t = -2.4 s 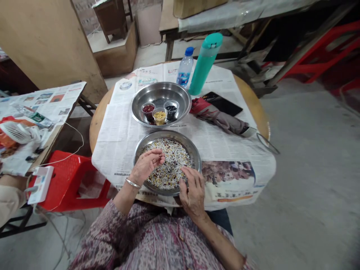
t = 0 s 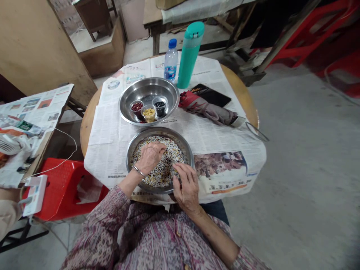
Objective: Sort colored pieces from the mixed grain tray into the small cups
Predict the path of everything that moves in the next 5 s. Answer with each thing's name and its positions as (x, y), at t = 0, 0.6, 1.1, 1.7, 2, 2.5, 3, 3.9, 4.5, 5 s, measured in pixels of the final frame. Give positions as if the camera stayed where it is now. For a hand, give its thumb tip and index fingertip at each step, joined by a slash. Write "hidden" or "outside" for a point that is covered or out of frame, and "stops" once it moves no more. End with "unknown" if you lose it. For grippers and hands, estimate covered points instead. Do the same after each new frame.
left hand: (164, 150)/(167, 150) (154, 145)/(155, 146) (163, 150)/(164, 149) (150, 145)/(151, 145) (157, 155)/(159, 154) (162, 154)/(162, 154) (159, 155)/(160, 156) (157, 158)/(157, 156) (149, 152)/(150, 152) (155, 159)/(157, 157)

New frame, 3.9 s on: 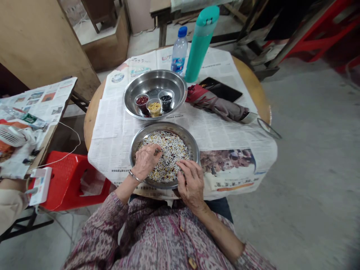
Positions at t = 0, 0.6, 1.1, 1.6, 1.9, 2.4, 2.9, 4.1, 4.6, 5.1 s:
small bunch of red beans: hidden (150, 153) hidden hidden hidden hidden hidden (150, 131) hidden hidden
left hand: (161, 153)/(161, 151) (153, 147)/(154, 147) (159, 154)/(161, 152) (165, 149)/(166, 148) (165, 149)/(166, 148) (158, 147)/(160, 148) (164, 169)/(166, 168) (144, 116)/(150, 119) (143, 83)/(161, 92) (150, 90)/(158, 94)

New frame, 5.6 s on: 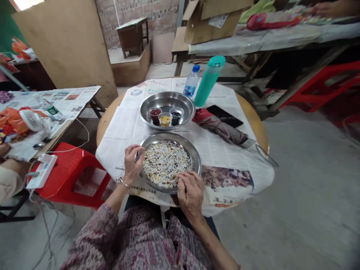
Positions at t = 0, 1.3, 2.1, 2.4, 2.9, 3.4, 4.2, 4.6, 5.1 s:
right hand: (180, 180)/(175, 176) (145, 162)/(144, 161) (151, 166)/(150, 168) (158, 157)/(155, 154) (162, 171)/(161, 171) (174, 158)/(171, 158) (160, 154)/(158, 152) (146, 153)/(148, 151) (165, 168)/(164, 169)

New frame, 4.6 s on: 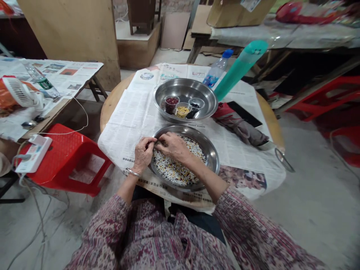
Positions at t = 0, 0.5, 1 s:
right hand: (158, 144)/(159, 142) (179, 162)/(177, 163) (183, 179)/(182, 186)

